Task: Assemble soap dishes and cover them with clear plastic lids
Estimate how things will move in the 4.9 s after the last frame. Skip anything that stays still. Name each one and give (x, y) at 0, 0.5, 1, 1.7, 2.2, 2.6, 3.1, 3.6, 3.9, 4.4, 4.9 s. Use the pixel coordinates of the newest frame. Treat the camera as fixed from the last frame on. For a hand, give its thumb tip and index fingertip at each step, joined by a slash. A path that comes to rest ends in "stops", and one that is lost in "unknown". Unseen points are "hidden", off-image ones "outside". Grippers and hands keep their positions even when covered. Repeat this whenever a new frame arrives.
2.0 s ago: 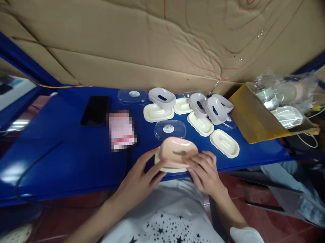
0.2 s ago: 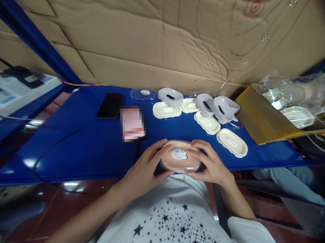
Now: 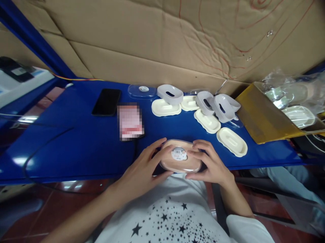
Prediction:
pink soap dish insert: (179, 158) (179, 157) (177, 141) (177, 123) stops
cream soap dish base: (179, 162) (179, 161) (177, 144) (177, 125) stops
clear plastic lid: (179, 155) (179, 156) (178, 138) (177, 120) stops
cream soap dish base: (232, 142) (232, 142) (232, 142) (187, 152) (178, 154) (179, 163) (179, 154) stops
grey soap dish insert: (222, 109) (222, 109) (222, 109) (222, 109) (221, 115) (181, 151) (179, 153) stops
clear plastic lid: (197, 92) (197, 92) (197, 92) (197, 92) (197, 92) (197, 92) (197, 92) (195, 92) (200, 94) (209, 119) (211, 123)
grey soap dish insert: (206, 103) (206, 103) (206, 103) (206, 103) (206, 103) (206, 103) (206, 103) (206, 103) (204, 103) (211, 135) (213, 138)
left hand: (169, 169)/(172, 147) (170, 170)/(172, 151) (165, 163)/(168, 144) (170, 174)/(180, 162) (167, 167)/(173, 164) (167, 165)/(174, 153) (168, 167)/(172, 156) (166, 165)/(175, 161) (168, 167)/(175, 161) (166, 165)/(174, 161) (168, 166)/(180, 161)
right hand: (185, 178)/(186, 152) (186, 178)/(193, 155) (187, 155)/(188, 133) (196, 174)/(190, 156) (227, 133)/(223, 123) (197, 167)/(186, 159) (212, 140)/(204, 131) (198, 96)/(196, 84) (199, 93)/(199, 89) (219, 125)/(216, 122) (214, 135)/(212, 134)

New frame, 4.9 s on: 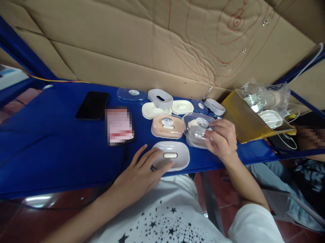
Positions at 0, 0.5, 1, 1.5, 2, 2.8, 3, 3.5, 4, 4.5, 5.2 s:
pink soap dish insert: (168, 127) (168, 127) (168, 127) (168, 127) (167, 117) stops
cream soap dish base: (168, 128) (168, 128) (168, 128) (168, 128) (167, 119) stops
clear plastic lid: (168, 124) (168, 124) (168, 124) (168, 124) (167, 114) stops
cream soap dish base: (171, 157) (167, 158) (168, 154) (171, 151) (168, 139) (167, 138) (168, 138) (168, 138) (204, 133) (207, 131) (207, 131)
grey soap dish insert: (171, 156) (168, 156) (168, 153) (171, 150) (168, 138) (166, 137) (167, 138) (167, 137) (204, 131) (207, 129) (207, 129)
clear plastic lid: (199, 125) (167, 153) (168, 150) (171, 147) (167, 136) (165, 134) (167, 134) (167, 134) (205, 128) (208, 126) (208, 126)
grey soap dish insert: (199, 137) (199, 137) (199, 137) (204, 140) (203, 152) (202, 136) (197, 158) (171, 165) (166, 155) stops
cream soap dish base: (197, 124) (197, 124) (197, 124) (197, 124) (197, 124) (200, 139) (196, 159) (170, 166) (165, 155) stops
clear plastic lid: (201, 107) (201, 107) (201, 107) (201, 107) (201, 107) (201, 107) (201, 107) (201, 107) (201, 107) (201, 105) (168, 156)
left hand: (159, 169)/(172, 163) (161, 170)/(158, 147) (159, 166)/(159, 144) (158, 163)/(162, 149) (156, 158)/(173, 147) (160, 162)/(170, 150) (163, 163)/(170, 150) (157, 181)/(162, 170) (157, 170)/(158, 160) (157, 170)/(158, 157) (155, 172)/(160, 157)
right hand: (202, 136)/(201, 135) (175, 166)/(170, 161) (181, 166)/(171, 160) (198, 151)/(196, 140) (200, 165)/(196, 157) (198, 147)/(196, 139) (194, 173)/(191, 164) (177, 160)/(171, 146) (214, 137)/(211, 129) (192, 109)/(196, 102) (181, 178)/(168, 162)

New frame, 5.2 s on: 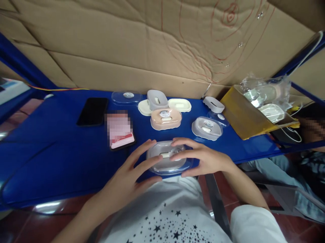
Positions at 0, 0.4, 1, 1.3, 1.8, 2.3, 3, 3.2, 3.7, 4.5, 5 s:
grey soap dish insert: (167, 157) (166, 155) (166, 154) (181, 141) (195, 126) stops
cream soap dish base: (167, 157) (166, 156) (167, 154) (181, 142) (194, 127) stops
clear plastic lid: (170, 158) (168, 152) (168, 151) (183, 138) (196, 124) stops
grey soap dish insert: (214, 104) (214, 104) (214, 104) (214, 104) (214, 104) (211, 104) (214, 106) (218, 104) (162, 154) (162, 152) (156, 145)
cream soap dish base: (179, 105) (179, 105) (179, 105) (179, 105) (179, 105) (179, 105) (179, 105) (179, 105) (179, 105) (188, 98) (171, 155)
left hand: (157, 174)/(162, 159) (155, 170)/(158, 159) (157, 168)/(159, 160) (158, 170)/(161, 150) (159, 175)/(162, 158) (158, 174)/(162, 159) (159, 174)/(162, 159) (158, 173)/(164, 158) (156, 170)/(164, 163) (155, 169)/(162, 160) (148, 166)/(155, 157)
right hand: (183, 179)/(170, 163) (178, 169)/(167, 155) (177, 168)/(167, 153) (187, 155)/(184, 139) (232, 121)/(227, 112) (212, 112)/(216, 100) (217, 108)/(221, 110) (221, 102)/(222, 106) (171, 175)/(172, 166) (193, 103)/(192, 101) (180, 168)/(169, 164)

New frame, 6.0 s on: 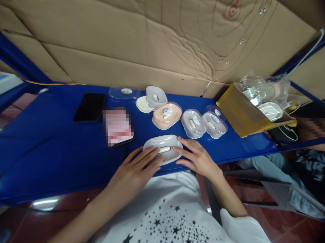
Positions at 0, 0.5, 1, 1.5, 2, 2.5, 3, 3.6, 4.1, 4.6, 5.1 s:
grey soap dish insert: (163, 149) (162, 148) (166, 150) (167, 154) (166, 152) (166, 152) (167, 151) (210, 105) (204, 106) stops
cream soap dish base: (165, 151) (162, 149) (166, 151) (167, 154) (166, 153) (167, 153) (168, 151) (210, 107) (206, 107) stops
clear plastic lid: (215, 111) (214, 110) (206, 110) (168, 152) (167, 150) (167, 150) (168, 148) (211, 103) (206, 103) stops
grey soap dish insert: (156, 97) (156, 97) (156, 97) (156, 97) (156, 97) (156, 97) (156, 97) (156, 97) (153, 96) (154, 87) (161, 150)
left hand: (156, 167)/(164, 159) (158, 164)/(165, 156) (156, 163)/(155, 143) (158, 168)/(155, 141) (157, 166)/(156, 142) (158, 166)/(158, 144) (158, 166)/(157, 142) (159, 170)/(163, 150) (161, 172)/(165, 156) (155, 168)/(155, 148) (157, 164)/(159, 158)
right hand: (176, 163)/(170, 149) (218, 112)/(216, 110) (207, 125)/(209, 104) (177, 169)/(170, 149) (176, 167)/(168, 149) (177, 167)/(171, 149) (178, 166)/(174, 147) (212, 110)/(212, 99) (153, 96)/(162, 99) (161, 100)/(161, 97) (174, 156)/(164, 152)

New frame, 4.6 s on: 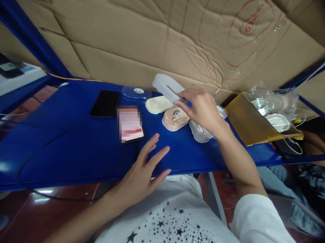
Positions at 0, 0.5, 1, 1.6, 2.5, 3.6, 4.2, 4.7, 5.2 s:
grey soap dish insert: (170, 90) (170, 150) (171, 150) (164, 140) (181, 146) (178, 150) (177, 153) stops
cream soap dish base: (159, 104) (159, 104) (156, 105) (196, 152) (184, 154) (178, 150) (177, 153) stops
clear plastic lid: (137, 93) (137, 93) (137, 93) (137, 93) (137, 93) (137, 93) (137, 96) (179, 150) (178, 152)
left hand: (165, 167)/(168, 148) (166, 164)/(168, 158) (168, 163)/(170, 154) (160, 157)/(161, 146) (172, 166)/(178, 159) (170, 165)/(174, 162) (167, 167)/(171, 167) (170, 165)/(165, 143) (171, 167)/(170, 143)
right hand: (177, 102)/(176, 100) (185, 157)/(176, 152) (163, 113)/(159, 109) (196, 167)/(189, 159) (195, 157)/(190, 150) (182, 151)/(171, 144) (143, 106)/(141, 94) (186, 164)/(186, 145) (185, 172)/(183, 153)

